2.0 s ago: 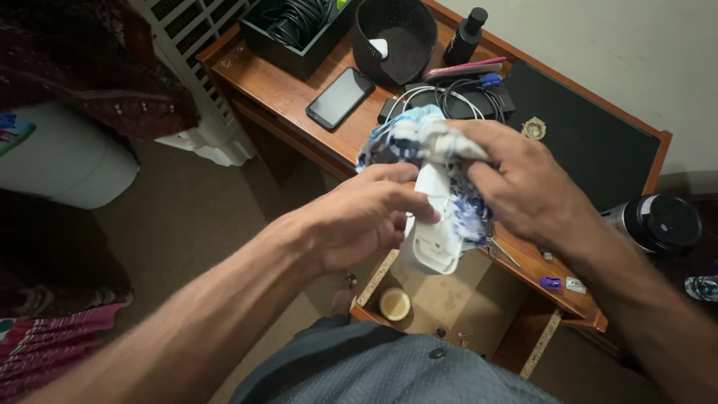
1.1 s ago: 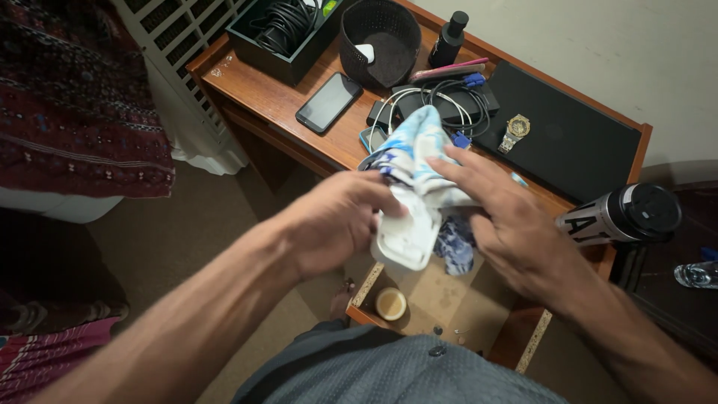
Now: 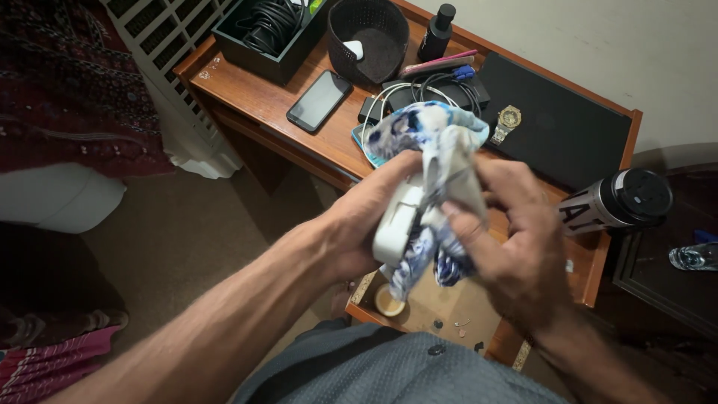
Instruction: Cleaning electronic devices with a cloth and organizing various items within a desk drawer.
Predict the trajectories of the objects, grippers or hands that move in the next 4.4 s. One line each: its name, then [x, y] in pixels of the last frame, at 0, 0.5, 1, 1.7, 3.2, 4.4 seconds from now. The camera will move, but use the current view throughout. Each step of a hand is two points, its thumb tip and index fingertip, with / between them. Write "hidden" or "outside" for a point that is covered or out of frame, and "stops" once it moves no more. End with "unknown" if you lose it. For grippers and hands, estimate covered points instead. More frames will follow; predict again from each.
white remote control: [402, 220] [394, 232] [395, 227] [395, 200] [467, 275] hidden
blue and white patterned cloth: [438, 168] [422, 179] [433, 170] [542, 151] [533, 151] [533, 151]
left hand: [423, 158]/[454, 189] [401, 152]/[446, 155] [401, 167]/[429, 206] [383, 155]/[414, 175] [360, 267]/[358, 280] [321, 300]/[324, 308]
right hand: [459, 209]/[457, 163] [447, 244]/[426, 186] [458, 188]/[454, 153] [593, 117]/[615, 113] [468, 285]/[463, 290] [443, 233]/[437, 231]

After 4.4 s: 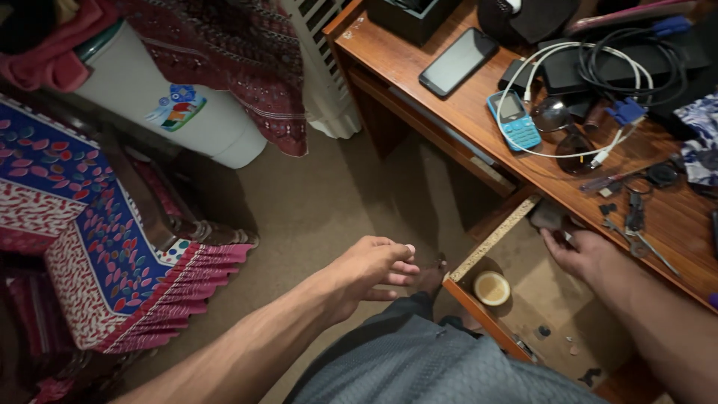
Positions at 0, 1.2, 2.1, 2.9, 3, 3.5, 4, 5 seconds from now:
dark sunglasses: [564, 135] [564, 135] [571, 129] [566, 83] [561, 82] [511, 58] [436, 70] [525, 90]
left hand: [409, 250]/[409, 260] [446, 147]/[447, 147] [530, 129]/[551, 116] [528, 88]/[537, 84] [528, 88]/[533, 84] [485, 79]/[474, 86] [431, 95]/[416, 107] [511, 111]/[495, 119]
right hand: [560, 230]/[551, 226] [556, 323]/[549, 322] [550, 317]/[545, 322] [560, 284]/[553, 288] [562, 283]/[555, 286] [573, 152]/[566, 156] [539, 118]/[573, 110] [651, 118]/[656, 132]

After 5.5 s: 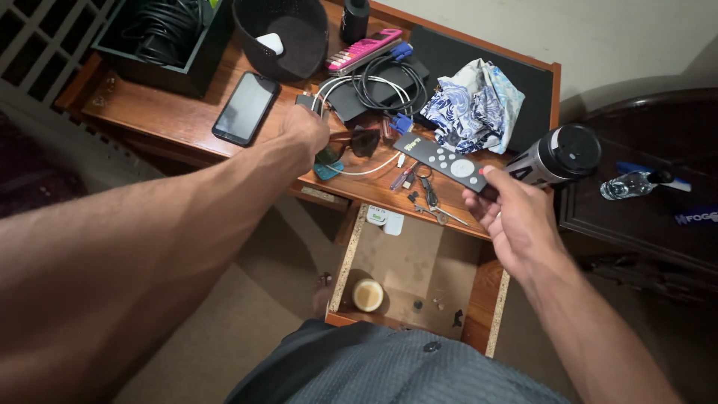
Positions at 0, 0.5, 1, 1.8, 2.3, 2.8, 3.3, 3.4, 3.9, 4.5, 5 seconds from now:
dark sunglasses: [348, 145] [322, 164] stops
black remote control: [444, 163] [456, 180] [480, 165] [472, 190] [471, 224] [445, 181] [431, 168] [431, 168] [410, 125] [426, 115] [433, 128]
black battery cover: hidden hidden hidden hidden [457, 261] [470, 217] [461, 210] [461, 210] [493, 216] [532, 198] [545, 213]
black plastic remote holder: hidden hidden hidden [381, 144] [408, 241] [419, 220] [413, 205] [414, 205] [394, 166] [405, 152] [417, 172]
left hand: [323, 122]/[317, 124] [353, 124]/[365, 114] [357, 124]/[357, 115] [384, 129]/[392, 122] [456, 205]/[440, 224] [444, 183]/[438, 197] [442, 163]/[437, 171] [443, 162]/[440, 171] [410, 113]/[412, 126] [417, 95]/[417, 122] [437, 119]/[439, 135]
right hand: [489, 171]/[477, 178] [501, 190]/[491, 194] [526, 188]/[509, 193] [536, 181]/[528, 171] [510, 173]/[485, 165] [478, 189]/[456, 205] [472, 186]/[448, 203] [474, 186]/[451, 203] [490, 197]/[469, 185] [549, 188]/[528, 190] [525, 169]/[529, 190]

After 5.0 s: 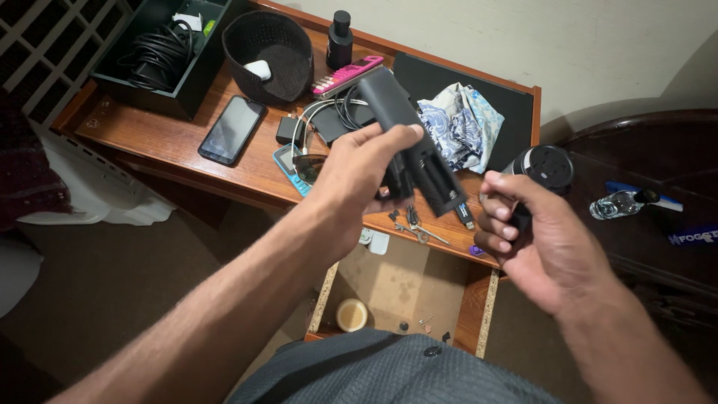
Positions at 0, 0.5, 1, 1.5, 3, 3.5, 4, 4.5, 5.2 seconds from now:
blue and white patterned cloth: [462, 127] [462, 127] [462, 127] [462, 127] [470, 66] [418, 169] [399, 192] [416, 179] [383, 196]
black remote control: [412, 140] [389, 141] [415, 148] [417, 158] [367, 159] [377, 190] [388, 220] [391, 206] [389, 201]
black battery cover: [518, 219] [467, 188] [453, 210] [444, 206] hidden hidden hidden hidden hidden
black plastic remote holder: [398, 180] [378, 178] [397, 185] [402, 197] hidden hidden [356, 235] [345, 239] [330, 233]
left hand: [414, 131]/[418, 147] [386, 129]/[394, 142] [418, 135]/[422, 151] [424, 146]/[432, 161] [365, 193]/[365, 183] [389, 201]/[405, 184] [393, 201]/[401, 200] [382, 198]/[388, 196] [362, 186]/[376, 188]
right hand: [499, 178]/[504, 198] [475, 187]/[462, 167] [453, 205]/[438, 190] [457, 187]/[450, 197] [499, 89]/[484, 41] [413, 226]/[403, 163] [452, 225]/[395, 171] [465, 212]/[414, 150] [446, 231]/[389, 159]

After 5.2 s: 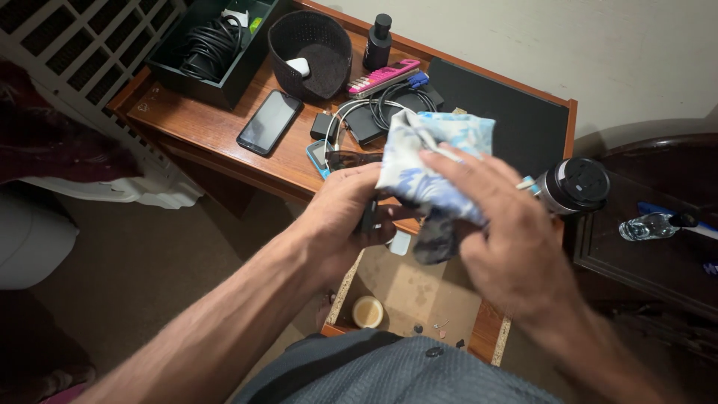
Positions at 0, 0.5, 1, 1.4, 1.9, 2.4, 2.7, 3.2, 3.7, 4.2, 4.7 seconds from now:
blue and white patterned cloth: [435, 171] [463, 156] [505, 155] [468, 185] [474, 182] [506, 120] stops
black remote control: [426, 190] [425, 186] [446, 169] [454, 154] [404, 151] [422, 173] [447, 173] [540, 163] [567, 149] [548, 136] [534, 145]
black plastic remote holder: [367, 217] [370, 220] [366, 225] [367, 223] [368, 221] [375, 242] [393, 226] [421, 201] [414, 207] [421, 194] [437, 179]
left hand: [402, 173]/[413, 177] [414, 181]/[426, 179] [409, 187]/[425, 175] [419, 186]/[427, 186] [404, 175]/[411, 191] [419, 195]/[418, 214] [434, 190]/[429, 220] [406, 174]/[433, 175] [415, 174]/[438, 185] [436, 179]/[444, 182] [415, 167]/[435, 175]
right hand: [480, 222]/[431, 148] [507, 208]/[461, 139] [512, 166]/[505, 143] [474, 186]/[468, 173] [493, 187]/[494, 164] [483, 127]/[488, 129] [453, 176]/[446, 176] [548, 156]/[517, 155] [562, 132]/[530, 123] [565, 120]/[549, 122] [550, 132]/[546, 131]

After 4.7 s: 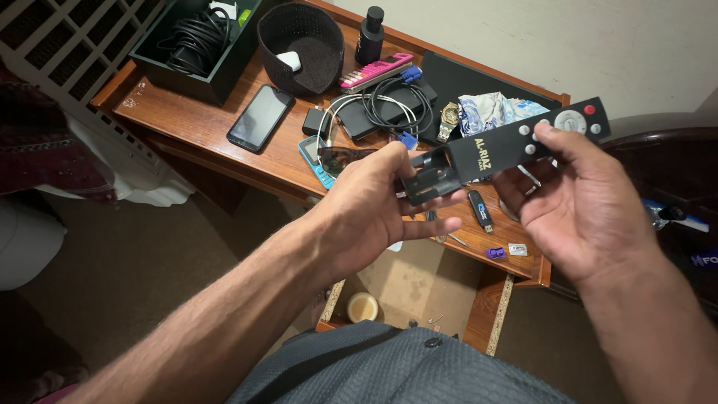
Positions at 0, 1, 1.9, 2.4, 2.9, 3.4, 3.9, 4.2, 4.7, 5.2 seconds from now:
black remote control: [527, 140] [518, 152] [515, 148] [536, 145] [533, 147] [535, 143] [523, 146] [522, 153] [510, 170] [522, 189]
black plastic remote holder: [430, 175] [457, 176] [467, 174] [487, 162] [488, 167] [475, 173] [476, 172] [478, 187] [494, 235] [500, 258]
left hand: [408, 163]/[428, 171] [435, 166]/[474, 164] [467, 192]/[484, 151] [454, 183]/[457, 144] [469, 164]/[470, 163] [455, 179]/[460, 170] [459, 182]/[462, 166] [477, 209]/[489, 173] [485, 249]/[496, 197] [489, 277]/[489, 222]
right hand: [544, 128]/[539, 126] [534, 138]/[523, 141] [532, 147]/[519, 142] [556, 141]/[537, 122] [554, 139]/[553, 129] [543, 145]/[547, 131] [540, 145]/[541, 135] [545, 143]/[526, 146] [540, 150]/[495, 141] [541, 148]/[506, 167]

